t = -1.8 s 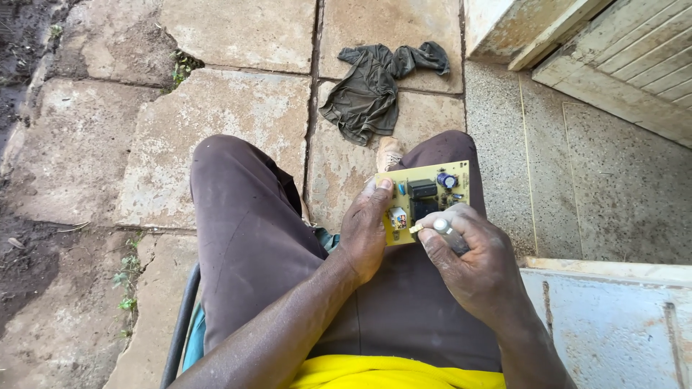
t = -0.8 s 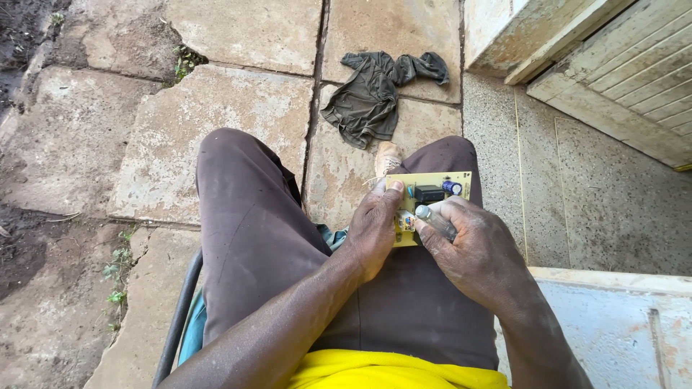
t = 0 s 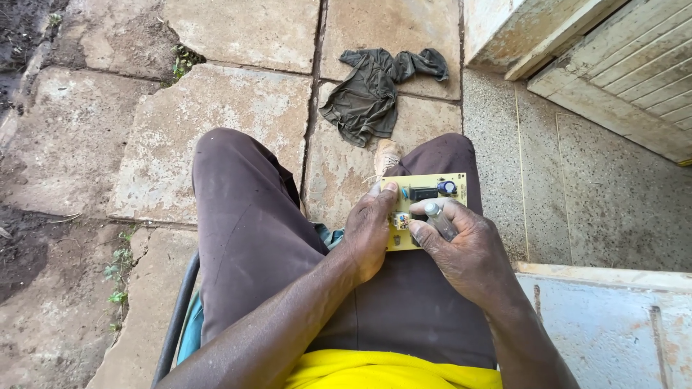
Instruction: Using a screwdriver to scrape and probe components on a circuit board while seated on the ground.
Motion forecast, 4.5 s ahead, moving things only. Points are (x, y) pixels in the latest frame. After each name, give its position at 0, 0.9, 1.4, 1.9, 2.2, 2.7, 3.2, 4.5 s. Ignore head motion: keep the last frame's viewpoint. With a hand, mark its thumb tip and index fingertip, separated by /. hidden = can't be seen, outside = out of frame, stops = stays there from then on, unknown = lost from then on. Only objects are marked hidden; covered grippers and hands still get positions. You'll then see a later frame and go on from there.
yellow circuit board with black relays: (424, 211) (432, 235) (429, 242) (431, 248) (427, 249) (425, 255) stops
clear-handled tester screwdriver: (441, 219) (508, 233) (480, 243) (499, 198) (479, 178) (476, 186) (473, 186) (464, 191)
left hand: (405, 181)/(402, 188) (396, 204)/(406, 208) (404, 213)/(410, 218) (412, 213)/(417, 200) (409, 219)/(424, 191) (413, 216)/(420, 218) (417, 214)/(420, 220) (417, 211)/(415, 226)
right hand: (413, 225)/(415, 225) (503, 230)/(458, 227) (457, 240)/(448, 233) (495, 194)/(479, 148) (543, 158)/(477, 193) (543, 163)/(484, 200) (537, 162)/(477, 199) (529, 169)/(464, 206)

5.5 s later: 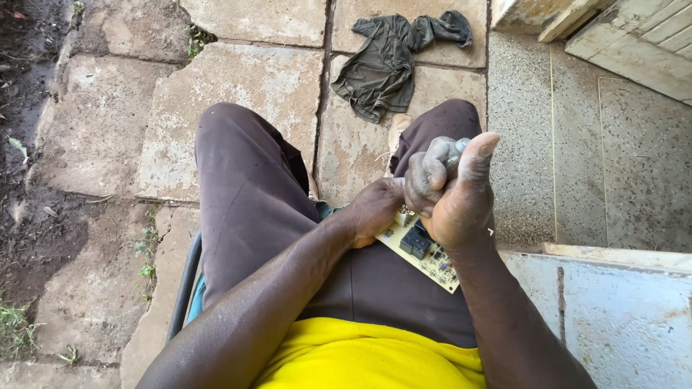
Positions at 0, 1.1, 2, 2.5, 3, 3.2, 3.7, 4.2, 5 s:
yellow circuit board with black relays: (429, 237) (429, 239) (432, 239) (432, 244) (434, 242) (436, 240) (435, 232) (436, 220) (440, 185)
clear-handled tester screwdriver: (443, 171) (450, 165) (463, 172) (452, 181) (454, 217) (449, 220) (439, 233) (452, 229) (473, 212)
left hand: (421, 182)/(425, 200) (423, 185)/(424, 203) (422, 202)/(439, 207) (418, 199)/(427, 211) (415, 200)/(439, 192) (415, 200)/(441, 191) (410, 202)/(438, 193) (410, 195)/(434, 180) (407, 178)/(426, 153)
right hand: (507, 143)/(440, 188) (522, 142)/(452, 182) (550, 150)/(469, 182) (518, 160)/(446, 195) (434, 214)/(432, 228) (422, 227)/(446, 247) (435, 239)/(431, 225) (436, 238)/(428, 216) (445, 224)/(436, 196)

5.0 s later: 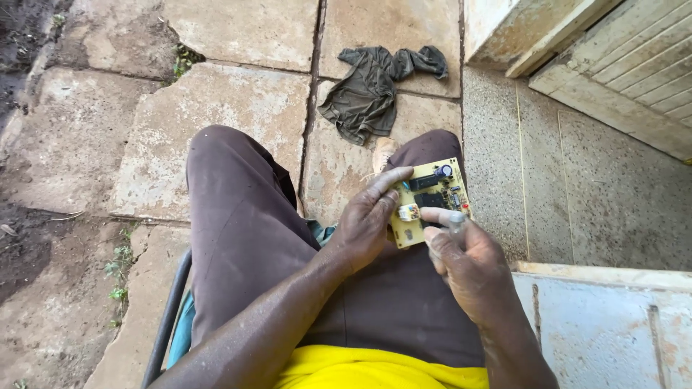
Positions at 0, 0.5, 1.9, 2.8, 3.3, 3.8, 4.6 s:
clear-handled tester screwdriver: (457, 228) (476, 226) (509, 205) (497, 189) (488, 182) (502, 175) (493, 194)
left hand: (396, 196)/(413, 173) (398, 202)/(408, 171) (413, 216)/(414, 196) (412, 223)/(416, 205) (409, 222)/(413, 203) (412, 221)/(418, 202) (415, 220)/(421, 209)
right hand: (433, 239)/(423, 214) (449, 232)/(443, 217) (543, 182)/(497, 186) (562, 164)/(506, 210) (539, 160)/(491, 204) (566, 157)/(502, 198) (569, 173)/(506, 206)

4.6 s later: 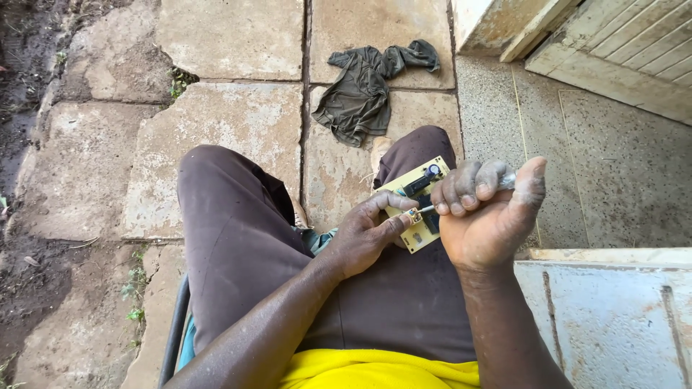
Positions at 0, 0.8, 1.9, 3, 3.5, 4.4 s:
yellow circuit board with black relays: (421, 203) (419, 202) (418, 210) (400, 213) (403, 217) (395, 218)
clear-handled tester screwdriver: (476, 192) (464, 178) (504, 230) (482, 231) (483, 233) (520, 242)
left hand: (408, 221)/(414, 210) (405, 223)/(413, 211) (379, 209)/(388, 200) (357, 192)/(373, 185) (352, 195)/(387, 195) (337, 208)/(403, 199)
right hand: (548, 165)/(489, 203) (506, 141)/(472, 195) (472, 223)/(466, 219) (454, 234)/(448, 220) (455, 236)/(448, 222) (488, 226)/(484, 217)

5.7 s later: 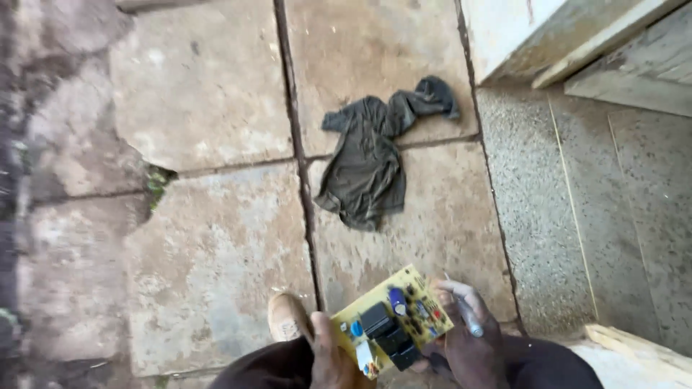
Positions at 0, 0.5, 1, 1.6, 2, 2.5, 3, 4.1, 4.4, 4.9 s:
yellow circuit board with black relays: (390, 322) (399, 283) (407, 250) (546, 138) (562, 119) (586, 114) (579, 85) (536, 48) (528, 44) (512, 38)
clear-handled tester screwdriver: (465, 310) (481, 284) (497, 257) (632, 170) (648, 143) (675, 105) (669, 61) outside outside outside

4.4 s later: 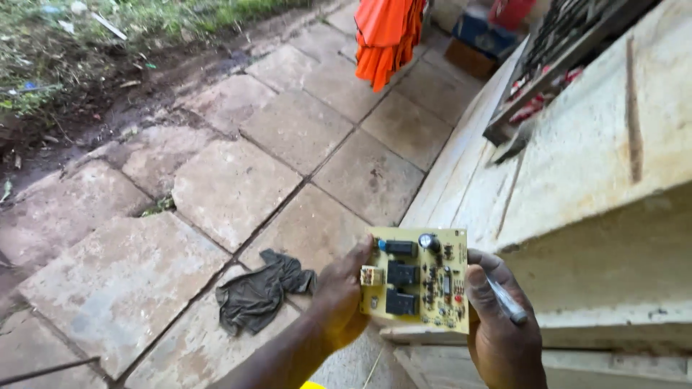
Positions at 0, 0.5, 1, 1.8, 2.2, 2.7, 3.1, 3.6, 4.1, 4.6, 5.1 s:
yellow circuit board with black relays: (415, 278) (403, 260) (406, 257) (407, 258) (407, 259) (411, 262) (412, 262) (413, 263) (414, 264) (414, 266) (425, 255)
clear-handled tester screwdriver: (502, 297) (490, 268) (494, 261) (496, 258) (497, 260) (511, 271) (518, 288) (515, 295) (512, 300) (501, 305) (501, 301)
left hand: (360, 242)/(387, 250) (346, 229)/(370, 242) (346, 227)/(369, 241) (350, 226)/(371, 237) (351, 225)/(373, 237) (356, 223)/(369, 241) (358, 223)/(372, 241) (357, 225)/(370, 246) (356, 229)/(387, 250) (354, 231)/(382, 242) (376, 243)/(372, 212)
right hand: (477, 277)/(458, 256) (464, 253)/(446, 236) (467, 246)/(447, 230) (469, 242)/(440, 226) (468, 244)/(442, 230) (494, 249)/(458, 234) (496, 268)/(470, 250) (491, 278)/(465, 258) (493, 279)/(461, 261) (475, 291)/(456, 275) (473, 286)/(468, 267)

